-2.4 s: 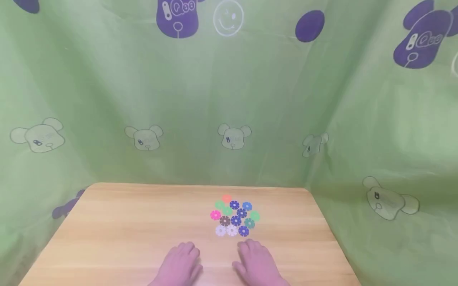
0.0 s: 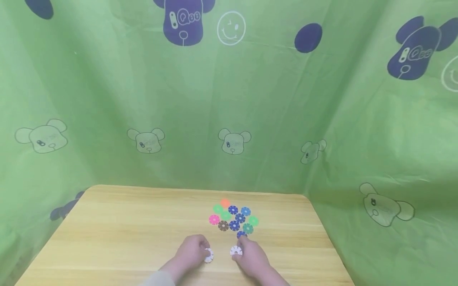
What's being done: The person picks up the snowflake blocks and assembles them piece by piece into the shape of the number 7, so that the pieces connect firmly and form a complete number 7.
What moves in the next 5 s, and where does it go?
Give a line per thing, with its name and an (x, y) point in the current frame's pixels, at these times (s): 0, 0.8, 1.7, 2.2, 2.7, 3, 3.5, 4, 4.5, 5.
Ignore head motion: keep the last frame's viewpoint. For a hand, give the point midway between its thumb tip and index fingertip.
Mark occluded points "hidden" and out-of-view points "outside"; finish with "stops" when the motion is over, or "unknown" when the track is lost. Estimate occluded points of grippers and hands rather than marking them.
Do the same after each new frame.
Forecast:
white snowflake block: (208, 256) (207, 242) (211, 241) (212, 240) (213, 243) (214, 242) (216, 243) (217, 239) (209, 240) (202, 237)
white snowflake block: (236, 252) (226, 241) (223, 238) (222, 237) (222, 240) (222, 240) (223, 240) (224, 237) (221, 239) (215, 236)
left hand: (221, 247) (217, 239) (222, 236) (222, 235) (223, 238) (223, 239) (225, 239) (226, 233) (231, 238) (224, 235)
right hand: (245, 249) (237, 239) (236, 237) (235, 237) (236, 240) (235, 240) (237, 240) (238, 237) (234, 239) (254, 226)

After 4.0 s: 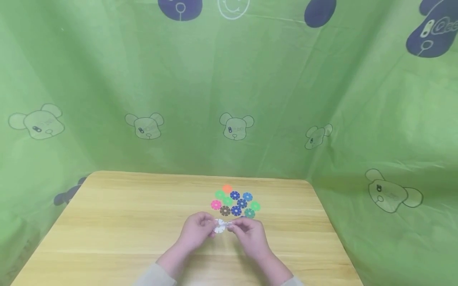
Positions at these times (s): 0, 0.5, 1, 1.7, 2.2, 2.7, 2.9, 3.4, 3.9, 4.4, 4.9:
white snowflake block: (219, 226) (212, 227) (204, 225) (202, 226) (201, 226) (200, 225) (201, 225) (200, 225) (200, 226) (200, 227) hidden
white snowflake block: (226, 224) (223, 226) (217, 223) (215, 225) stops
dark blue snowflake block: (243, 218) (243, 218) (243, 218) (242, 220) (243, 225) (244, 226) (240, 225) (231, 222) (226, 224) stops
right hand: (240, 224) (236, 226) (256, 213) (252, 219) (253, 223) (253, 221) (251, 219) (243, 218) (239, 220) stops

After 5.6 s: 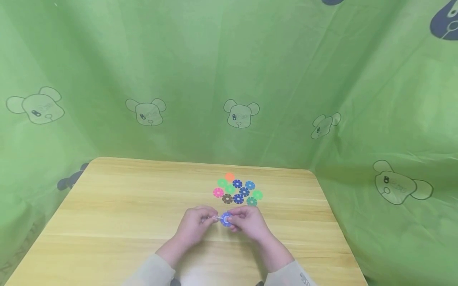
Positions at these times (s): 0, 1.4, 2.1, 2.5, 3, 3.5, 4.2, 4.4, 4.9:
right hand: (239, 214) (236, 214) (239, 213) (262, 200) (266, 201) (263, 202) (263, 202) (263, 204) (262, 206)

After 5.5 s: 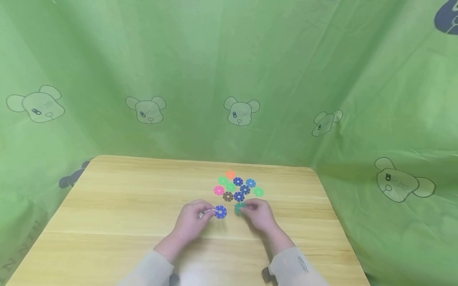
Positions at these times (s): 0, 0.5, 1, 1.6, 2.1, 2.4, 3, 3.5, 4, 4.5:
dark green snowflake block: (240, 209) (235, 208) (231, 209) (229, 211) (229, 212) (228, 212) (227, 211) (227, 212) (225, 214) (223, 212)
right hand: (252, 205) (248, 206) (244, 209) (242, 210) (241, 212) (241, 212) (240, 211) (239, 212) stops

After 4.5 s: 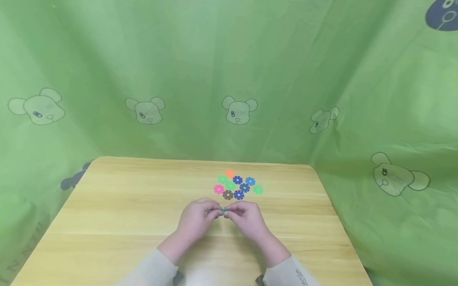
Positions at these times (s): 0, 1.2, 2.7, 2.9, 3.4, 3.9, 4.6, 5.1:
light green snowflake block: (258, 189) (258, 189) (258, 188) (257, 189) (249, 198) (238, 201) (227, 207) (224, 209)
left hand: (232, 209) (225, 209) stops
right hand: (236, 210) (274, 181) (269, 187) (269, 188) (262, 192) (252, 196) (240, 202) (238, 205)

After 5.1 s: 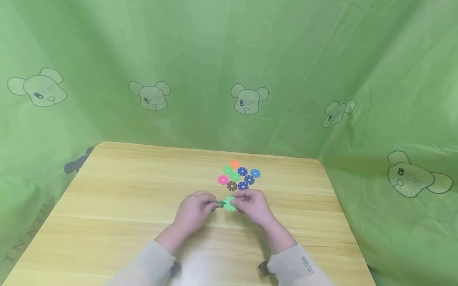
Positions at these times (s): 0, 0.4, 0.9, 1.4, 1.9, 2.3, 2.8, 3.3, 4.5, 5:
light green snowflake block: (230, 204) (229, 204) (228, 205) (226, 206) (223, 208) stops
right hand: (243, 199) (242, 200) (241, 201) (239, 201) (254, 190) (257, 180) (255, 183) (253, 184) (257, 189) (261, 190)

